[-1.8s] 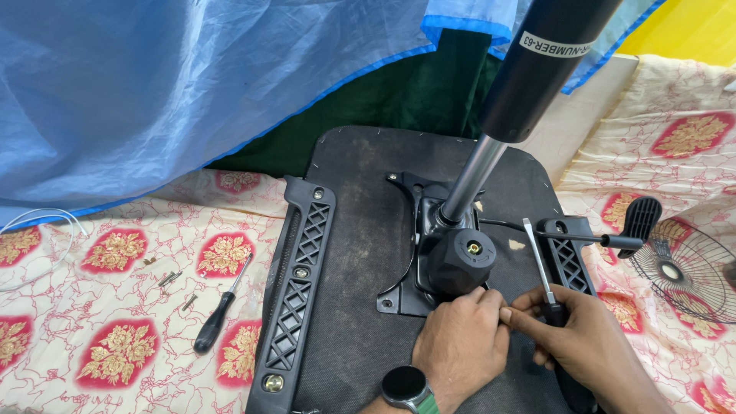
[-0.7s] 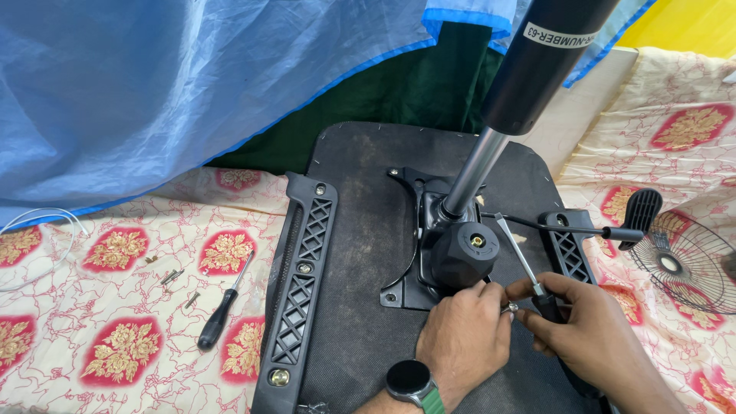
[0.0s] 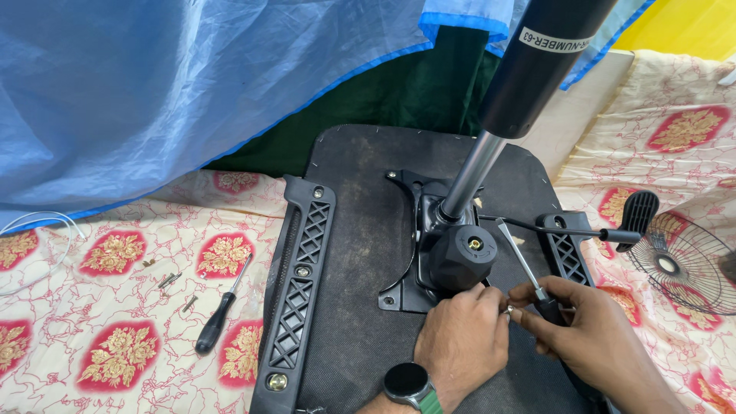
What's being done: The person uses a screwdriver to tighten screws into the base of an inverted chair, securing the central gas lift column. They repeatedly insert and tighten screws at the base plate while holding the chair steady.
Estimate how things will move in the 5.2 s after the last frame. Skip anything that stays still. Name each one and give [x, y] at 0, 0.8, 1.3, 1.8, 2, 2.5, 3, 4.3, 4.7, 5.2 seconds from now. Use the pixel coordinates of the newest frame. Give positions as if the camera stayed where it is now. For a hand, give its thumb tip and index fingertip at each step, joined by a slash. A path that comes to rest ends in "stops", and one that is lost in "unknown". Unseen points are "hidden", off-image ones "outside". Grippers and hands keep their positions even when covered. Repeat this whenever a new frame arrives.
right hand: [509, 312]/[517, 305] [511, 311]/[517, 305] [510, 311]/[522, 308] [513, 309]/[519, 298] [504, 306]/[518, 306] [511, 316]/[513, 307] [501, 307]/[512, 307] [506, 307]/[515, 301] [505, 303]/[510, 301] [517, 295]/[505, 295]

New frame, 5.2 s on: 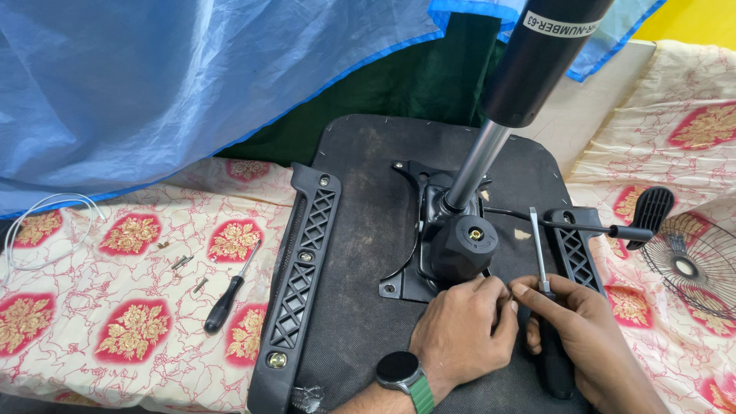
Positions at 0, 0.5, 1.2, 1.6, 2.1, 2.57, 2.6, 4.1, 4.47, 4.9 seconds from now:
large black-handled flathead screwdriver: [547, 300] [552, 305] [557, 309] [550, 311] [460, 322] [355, 318] [349, 317] [288, 298] stops
long metal screw: hidden hidden hidden hidden hidden [313, 303] [308, 303] [250, 309] [248, 310] [242, 309]
left hand: [513, 306]/[500, 309] [522, 293]/[506, 313] [530, 294]/[506, 314] [515, 295]/[501, 320] [412, 300]/[401, 316] [299, 289]/[301, 307] [294, 289]/[297, 307] [242, 314]/[248, 309] [240, 311]/[242, 318] [235, 311]/[239, 314]
right hand: [522, 290]/[510, 291] [525, 293]/[516, 305] [530, 295]/[517, 295] [522, 299]/[513, 303] [437, 301]/[431, 302] [328, 302]/[331, 300] [322, 302]/[326, 300] [261, 298]/[270, 299] [264, 298]/[273, 296] [266, 302]/[274, 300]

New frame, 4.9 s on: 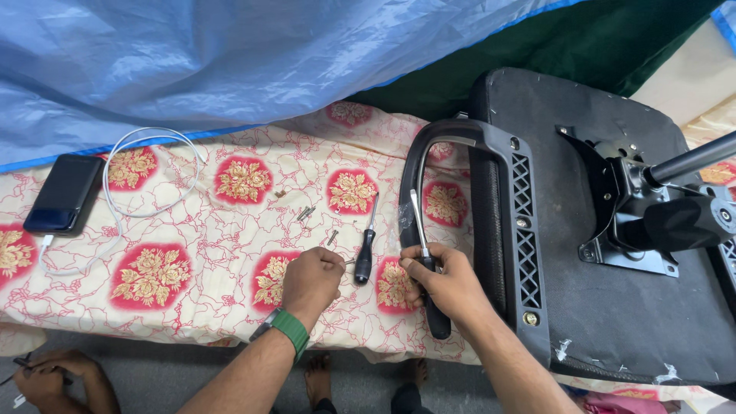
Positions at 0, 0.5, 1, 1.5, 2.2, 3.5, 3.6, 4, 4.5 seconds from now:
large black-handled flathead screwdriver: [427, 263] [415, 262] [418, 260] [424, 261] [436, 261] [448, 237] [459, 232] [540, 212] [702, 216]
long metal screw: [347, 263] [336, 238] [337, 230] stops
left hand: [341, 265]/[341, 267] [328, 246]/[328, 244] [322, 240]/[320, 241] [336, 248]/[323, 240] [306, 225]/[299, 221] [340, 210]/[335, 203] [368, 203]/[364, 193] [474, 168]/[471, 159] [595, 163]/[593, 149]
right hand: [404, 261]/[402, 259] [395, 262]/[393, 262] [398, 258]/[396, 257] [401, 258]/[399, 257] [416, 259]/[411, 257] [429, 234]/[429, 224] [440, 224]/[440, 213] [538, 198]/[528, 189] [723, 223]/[686, 190]

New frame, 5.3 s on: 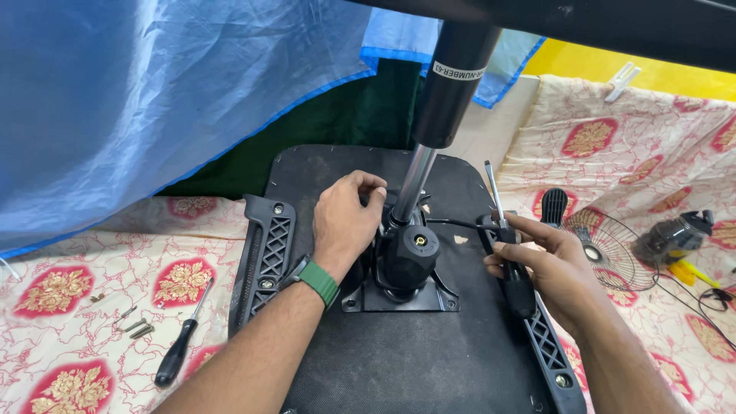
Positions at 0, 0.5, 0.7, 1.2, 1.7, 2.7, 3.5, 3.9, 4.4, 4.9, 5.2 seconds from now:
large black-handled flathead screwdriver: [505, 235] [483, 217] [477, 205] [458, 190] [436, 165] [421, 154] [421, 151] [418, 149] stops
left hand: [379, 191]/[379, 189] [387, 185]/[387, 184] [381, 184]/[382, 182] [393, 183]/[381, 177] [384, 194]/[390, 190] stops
right hand: [504, 250]/[502, 219] [493, 222]/[486, 215] [482, 226]/[477, 201] [473, 193]/[494, 164] [446, 160]/[460, 127] [427, 146]/[445, 91] [426, 133]/[442, 94] [421, 130]/[433, 92] [411, 127]/[422, 87] stops

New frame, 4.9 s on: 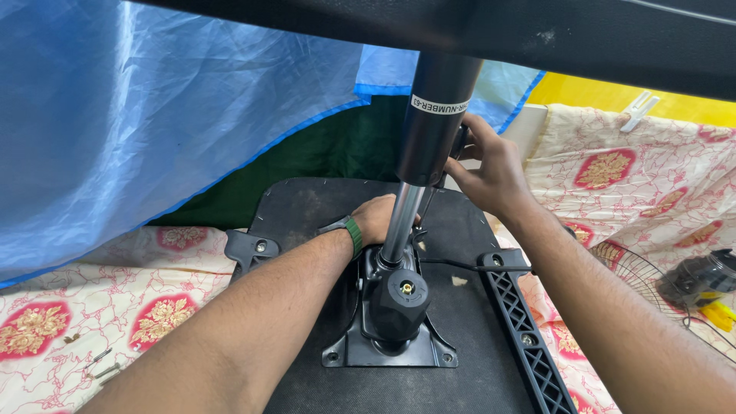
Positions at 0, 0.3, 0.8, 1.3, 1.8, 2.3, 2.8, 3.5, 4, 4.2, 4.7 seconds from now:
large black-handled flathead screwdriver: [443, 176] [443, 177] [431, 192] [430, 191] [428, 195] [428, 195] [428, 196] hidden hidden hidden hidden
left hand: [409, 226]/[416, 223] [410, 224]/[415, 223] [412, 223]/[410, 232] [411, 223]/[414, 227] [413, 222]/[411, 231] [414, 225]/[409, 235] [416, 220]/[406, 228] [412, 222]/[406, 230] [407, 222]/[401, 231] [411, 220]/[404, 224] [410, 223]/[404, 223]
right hand: [442, 161]/[452, 118] [442, 155]/[455, 113] [437, 153]/[439, 122] [432, 150]/[440, 117] [436, 160]/[433, 128] [433, 141]/[441, 133] [434, 146]/[433, 129] [430, 144]/[438, 127] [432, 142]/[437, 130] [432, 147]/[436, 127] [431, 152]/[433, 133]

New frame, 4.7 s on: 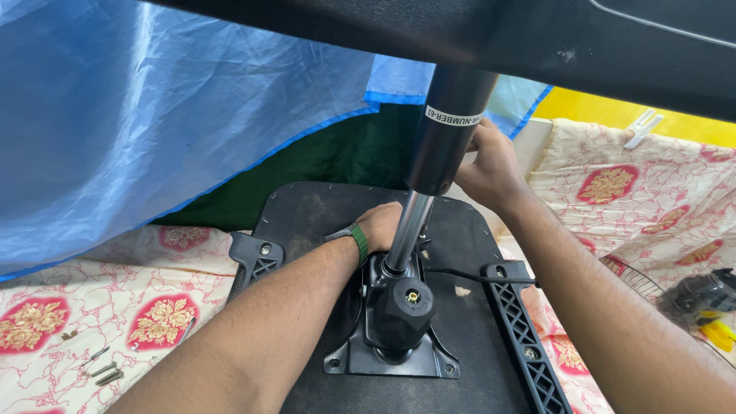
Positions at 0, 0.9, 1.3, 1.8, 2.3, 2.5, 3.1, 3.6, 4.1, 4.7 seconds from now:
right hand: [439, 160]/[442, 141] [459, 150]/[464, 127] [453, 151]/[459, 134] [470, 140]/[468, 130] [468, 141]/[467, 123] [460, 144]/[463, 128] [456, 155]/[464, 120] [461, 151]/[474, 112] [451, 147]/[476, 132] [446, 151]/[474, 139]

